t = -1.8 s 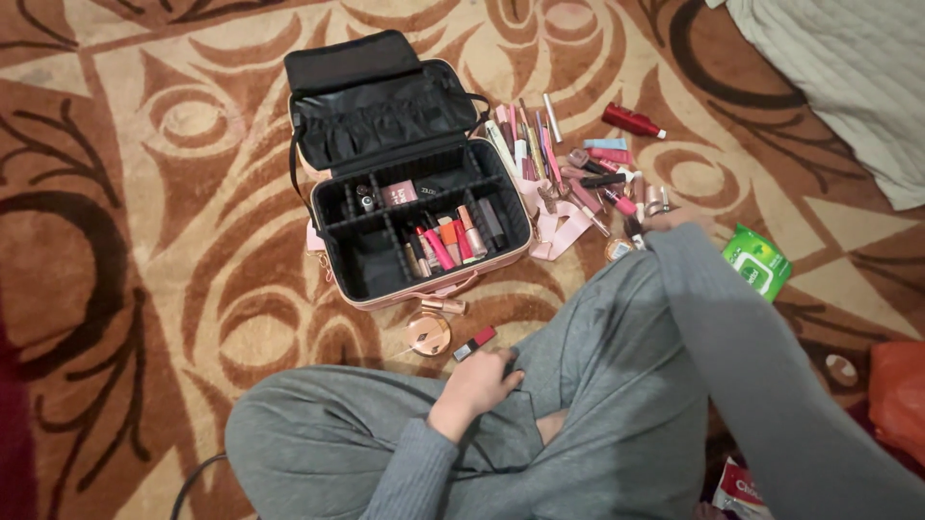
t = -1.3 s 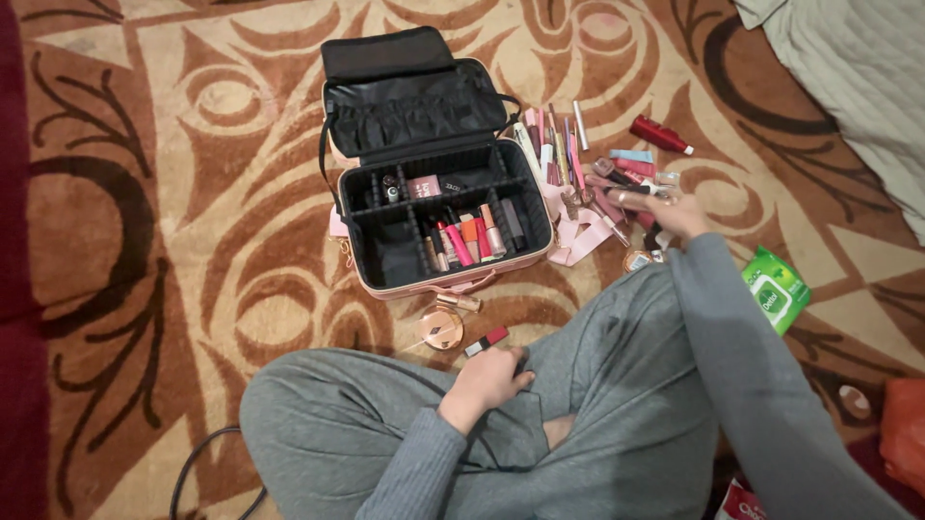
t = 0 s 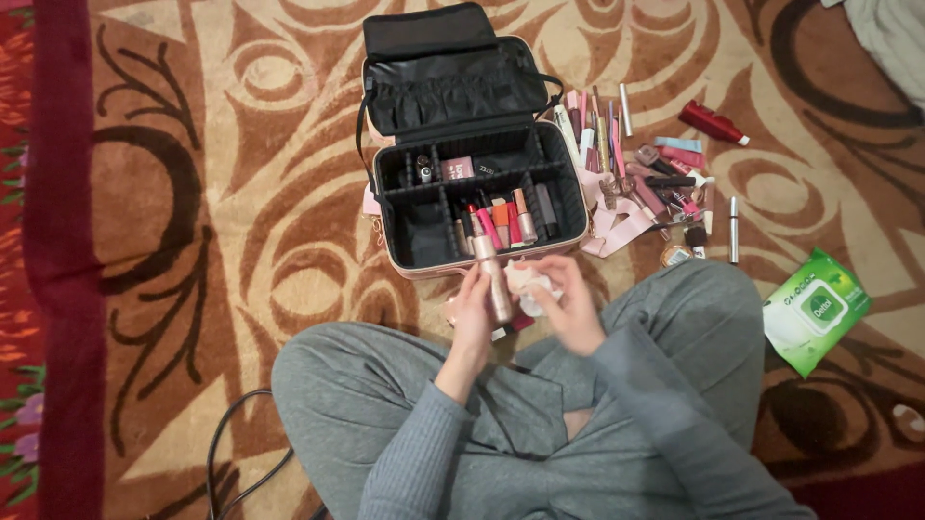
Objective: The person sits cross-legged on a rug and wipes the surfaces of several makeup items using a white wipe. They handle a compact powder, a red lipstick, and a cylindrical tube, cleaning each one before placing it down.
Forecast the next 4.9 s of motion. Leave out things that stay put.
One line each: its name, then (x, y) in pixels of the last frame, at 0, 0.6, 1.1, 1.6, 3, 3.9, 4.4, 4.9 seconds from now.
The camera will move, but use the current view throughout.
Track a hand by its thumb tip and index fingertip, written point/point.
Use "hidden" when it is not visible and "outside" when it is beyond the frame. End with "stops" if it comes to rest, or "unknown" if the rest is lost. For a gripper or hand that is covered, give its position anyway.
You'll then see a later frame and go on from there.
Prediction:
rose-gold cylindrical tube: (493, 280) (514, 285) (517, 296) (511, 288) (520, 291) (532, 304) (536, 307) (548, 314)
white wipe: (530, 287) (545, 290) (543, 292) (536, 294) (545, 284) (551, 288) (555, 286) (563, 293)
left hand: (489, 273)/(486, 259) (511, 283)/(503, 260) (514, 289)/(516, 273) (512, 281)/(513, 267) (514, 285)/(527, 315) (550, 337)/(542, 314) (551, 320)/(531, 317) (557, 315)/(557, 336)
right hand: (531, 289)/(537, 262) (519, 289)/(527, 278) (523, 282)/(525, 274) (512, 289)/(513, 278) (532, 275)/(537, 264) (538, 273)/(527, 267) (538, 275)/(537, 263) (543, 277)/(547, 263)

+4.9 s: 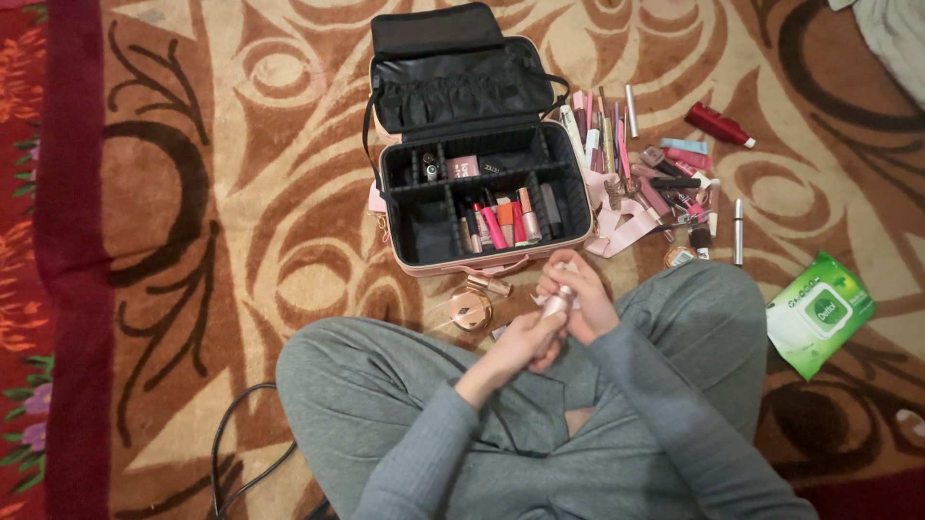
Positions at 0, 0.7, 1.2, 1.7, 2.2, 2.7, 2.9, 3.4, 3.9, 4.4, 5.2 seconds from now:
rose-gold cylindrical tube: (554, 311) (559, 320) (547, 310) (553, 321) (557, 317) (558, 307) (561, 307) (564, 294) (564, 291) (562, 298) (565, 286)
white wipe: (568, 290) (568, 294) (574, 275) (571, 274) (582, 275) hidden hidden hidden hidden hidden hidden
left hand: (562, 312)/(562, 333) (576, 344)/(555, 362) (548, 335)/(530, 318) (569, 351)/(554, 342) (557, 349)/(545, 338) (562, 337)/(548, 326) (561, 334)/(534, 333) (567, 320)/(567, 321) (568, 322)/(557, 328) (565, 332)/(541, 325) (566, 313)/(542, 323)
right hand: (548, 274)/(552, 260) (559, 256)/(563, 279) (551, 260)/(558, 272) (552, 268)/(561, 287) (551, 262)/(564, 282) (551, 260)/(565, 279) (547, 268)/(562, 279) (548, 260)/(563, 279) (547, 264)/(558, 272) (545, 267)/(555, 281) (547, 262)/(552, 277)

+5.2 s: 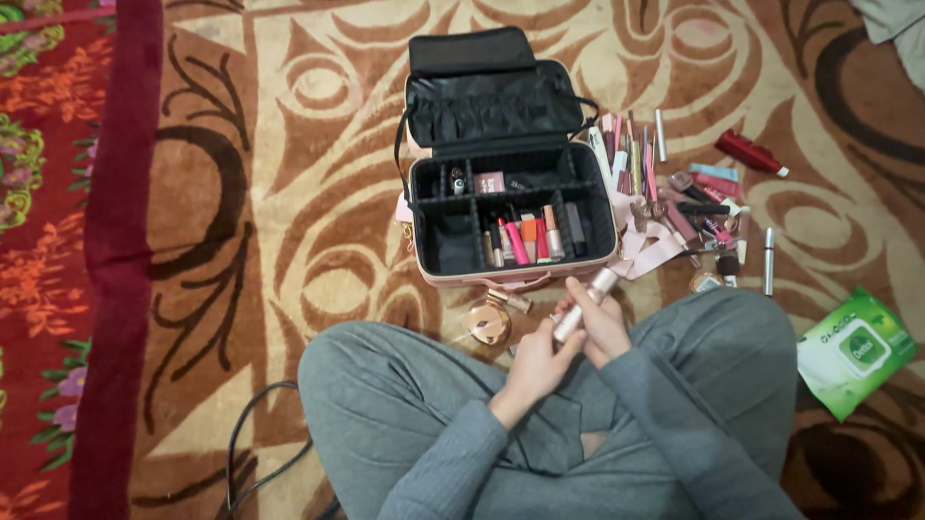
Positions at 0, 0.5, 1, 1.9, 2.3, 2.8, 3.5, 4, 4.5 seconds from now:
left hand: (584, 332)/(559, 341) (569, 319)/(556, 337) (567, 311)/(575, 348) (572, 317)/(570, 354) (584, 335)/(560, 349) (579, 325)/(553, 333) (575, 325)/(555, 339) (564, 308)/(566, 348) (584, 332)/(560, 349)

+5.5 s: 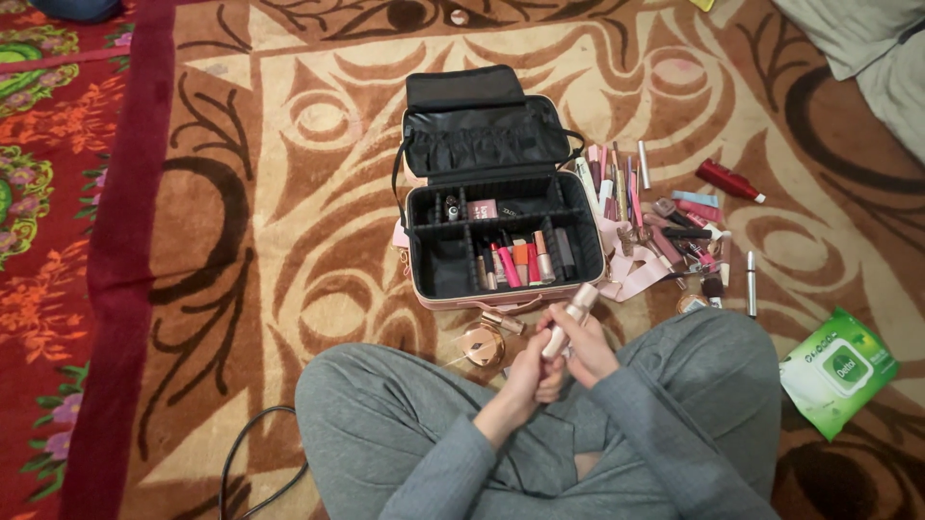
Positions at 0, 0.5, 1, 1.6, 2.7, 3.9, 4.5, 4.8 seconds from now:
rose-gold cylindrical tube: (568, 321) (571, 317) (535, 321) (524, 337) stops
left hand: (546, 326)/(555, 365) (554, 330)/(559, 368) (549, 336)/(518, 314) (545, 334)/(524, 345) (496, 310)/(498, 328) (492, 304)/(496, 325) (510, 311)/(506, 320) (516, 316)/(505, 328)
right hand: (550, 305)/(546, 316) (552, 305)/(549, 313) (527, 334)/(544, 330) (529, 370)/(541, 364) (512, 350)/(510, 343) (539, 332)/(526, 319) (517, 358)/(526, 345) (523, 360)/(533, 344)

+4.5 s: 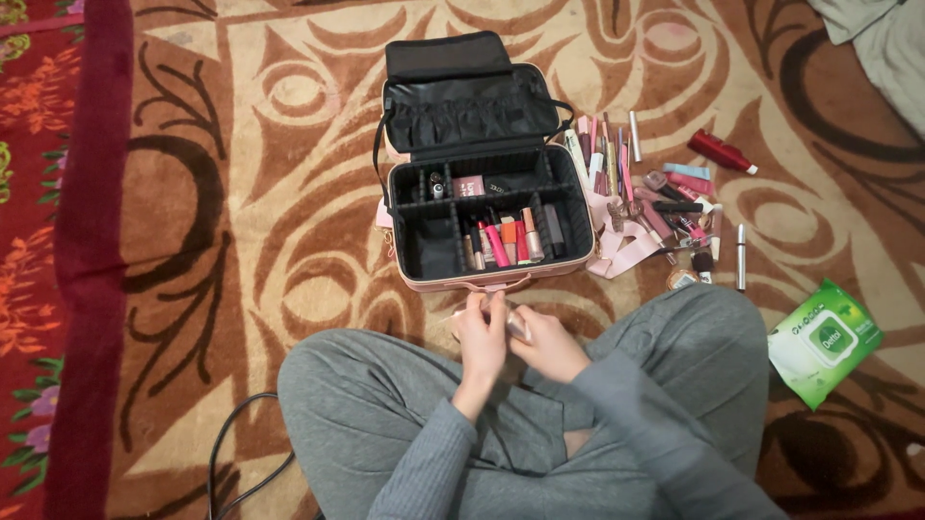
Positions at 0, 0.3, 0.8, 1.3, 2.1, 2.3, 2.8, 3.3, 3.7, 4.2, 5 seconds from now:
left hand: (500, 294)/(496, 302) (507, 299)/(495, 311) (516, 305)/(506, 309) (528, 309)/(518, 320) (530, 309)/(518, 328) (534, 313)/(522, 326) (530, 311)/(523, 320) (530, 308)/(521, 332) (535, 314)/(521, 335) stops
right hand: (508, 341)/(517, 327) (514, 342)/(525, 326) (506, 349)/(510, 345) (526, 338)/(530, 330) (515, 343)/(522, 334) (508, 353)/(533, 350) (524, 345)/(531, 336) (534, 336)/(533, 321) (520, 356)/(530, 353) (529, 345)/(531, 336) (516, 353)/(535, 346)

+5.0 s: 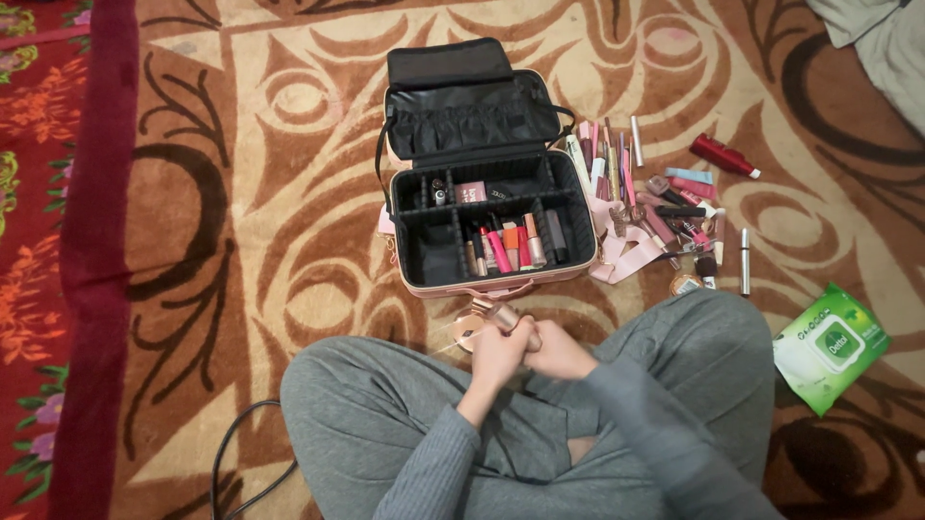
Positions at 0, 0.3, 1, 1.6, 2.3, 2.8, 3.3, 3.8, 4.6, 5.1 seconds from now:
rose-gold cylindrical tube: (513, 324) (510, 319) (511, 318) (513, 319) (514, 320) (514, 321) (512, 320) (515, 318) (514, 318) (491, 310)
left hand: (534, 322)/(525, 336) (534, 314)/(527, 340) (534, 312)/(529, 339) (533, 314)/(524, 340) (532, 316)/(526, 338) (533, 315)/(529, 338) (533, 317)/(529, 335) (538, 319)/(522, 345) (531, 321)/(528, 328) (478, 291)/(474, 303)
right hand: (518, 359)/(537, 351) (534, 338)/(534, 327) (536, 336)/(538, 328) (527, 353)/(539, 344) (522, 352)/(535, 346) (531, 351)/(533, 342) (532, 337)/(539, 329) (513, 357)/(533, 352) (519, 360)/(535, 362) (555, 281)/(540, 308)

